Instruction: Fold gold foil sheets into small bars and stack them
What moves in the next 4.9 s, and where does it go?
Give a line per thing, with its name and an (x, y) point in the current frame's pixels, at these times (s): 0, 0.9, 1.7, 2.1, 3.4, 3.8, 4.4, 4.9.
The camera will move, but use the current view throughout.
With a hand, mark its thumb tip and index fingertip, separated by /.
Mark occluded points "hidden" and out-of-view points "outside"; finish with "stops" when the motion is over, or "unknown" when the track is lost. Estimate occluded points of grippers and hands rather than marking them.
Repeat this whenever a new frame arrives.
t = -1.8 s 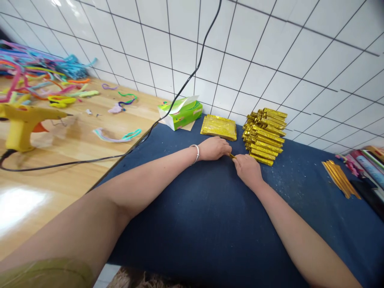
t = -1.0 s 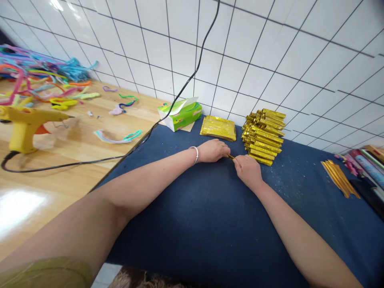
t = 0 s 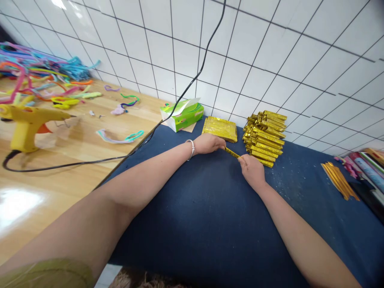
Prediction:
left hand: (223, 147)/(224, 149) (226, 152)/(227, 151) (233, 160)/(231, 161) (230, 156)/(228, 156) (219, 150)/(230, 154) (221, 147)/(228, 149) (222, 148)/(219, 147) (222, 149)/(219, 148)
right hand: (240, 159)/(242, 163) (241, 160)/(241, 162) (238, 161)/(239, 166) (239, 160)/(238, 162) (239, 162)/(235, 156) (240, 160)/(238, 156) (238, 159)/(243, 164) (236, 161)/(242, 167)

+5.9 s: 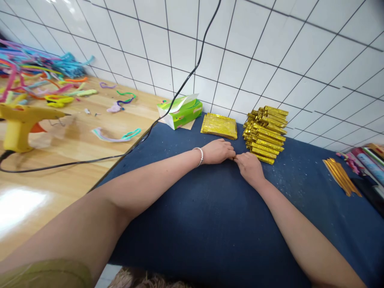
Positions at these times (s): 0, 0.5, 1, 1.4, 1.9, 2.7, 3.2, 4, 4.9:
left hand: (232, 158)/(229, 158) (230, 157)/(227, 158) (229, 154)/(228, 154) (225, 150)/(224, 150) (222, 147)/(221, 150) (226, 152)/(227, 150) (223, 147)/(223, 149) (222, 147)/(223, 150) (224, 148)/(222, 152)
right hand: (236, 159)/(236, 161) (235, 160)/(236, 161) (237, 159)/(238, 160) (237, 158)/(238, 160) (238, 159)/(235, 154) (238, 159)/(237, 155) (239, 158)/(237, 155) (238, 157)/(245, 165) (249, 152)/(245, 159)

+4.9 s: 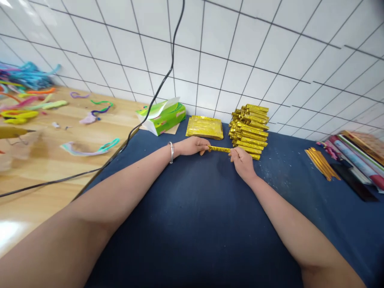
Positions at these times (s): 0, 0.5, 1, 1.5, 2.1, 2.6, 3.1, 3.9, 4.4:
folded gold foil strip: (220, 150) (228, 152) (229, 154) (223, 155) (224, 155) (223, 154) (217, 141) (214, 134) (215, 137)
left hand: (209, 148)/(208, 152) (218, 157)/(217, 158) (222, 171)/(219, 167) (221, 160)/(214, 164) (219, 158)/(218, 158) (219, 154)/(218, 155) (214, 145)/(213, 142) (209, 141)/(208, 130) (208, 138)/(208, 134)
right hand: (233, 150)/(231, 157) (232, 151)/(230, 159) (230, 153)/(227, 159) (226, 156)/(223, 159) (226, 156)/(224, 159) (229, 153)/(227, 158) (220, 142)/(219, 141) (216, 138)/(215, 139) (218, 138)/(217, 138)

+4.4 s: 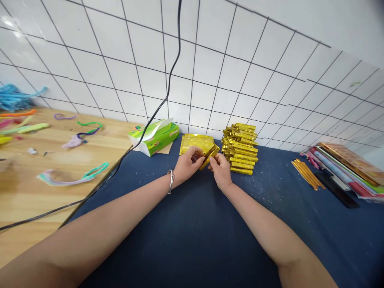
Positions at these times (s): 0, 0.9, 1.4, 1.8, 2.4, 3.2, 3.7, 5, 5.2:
left hand: (203, 158)/(202, 154) (204, 159)/(203, 157) (203, 159)/(202, 157) (204, 160)/(204, 158) (205, 160)/(204, 159) (205, 162)/(205, 161) (207, 162)/(206, 162) (208, 166)/(207, 159) (207, 165)/(207, 159)
right hand: (212, 158)/(211, 158) (211, 159)/(218, 151) (210, 160)/(217, 151) (209, 162)/(213, 156) (211, 163)/(210, 158) (212, 162)/(209, 155) (211, 163)/(208, 156) stops

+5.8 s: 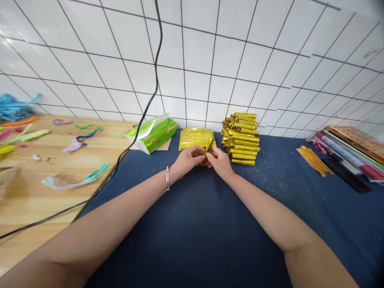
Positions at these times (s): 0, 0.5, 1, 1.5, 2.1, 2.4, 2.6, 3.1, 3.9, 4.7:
left hand: (206, 157)/(205, 153) (207, 157)/(205, 153) (206, 157)/(205, 153) (206, 157)/(205, 153) (205, 157)/(205, 153) (204, 157)/(205, 153) (204, 156)/(205, 153) (205, 164)/(210, 153) stops

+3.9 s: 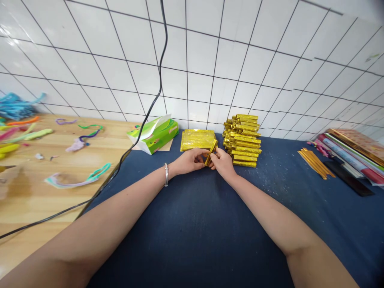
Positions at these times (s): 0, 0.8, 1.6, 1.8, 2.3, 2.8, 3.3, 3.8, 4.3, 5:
folded gold foil strip: (211, 153) (210, 151) (204, 153) (205, 160) (216, 178) (221, 170) (222, 170) (222, 172) stops
left hand: (204, 165)/(211, 154) (205, 165)/(208, 156) (204, 157)/(201, 138) (206, 165)/(209, 152) (217, 186)/(217, 177) (221, 177)/(221, 172) (221, 175)/(222, 171) (221, 175)/(222, 173) stops
right hand: (212, 155)/(209, 153) (210, 155)/(208, 152) (210, 161)/(206, 155) (212, 166)/(207, 159) (224, 182)/(220, 169) (232, 173)/(233, 171) (233, 172)/(230, 173) (231, 174)/(229, 176) (230, 175)/(230, 178) (232, 175)/(233, 178)

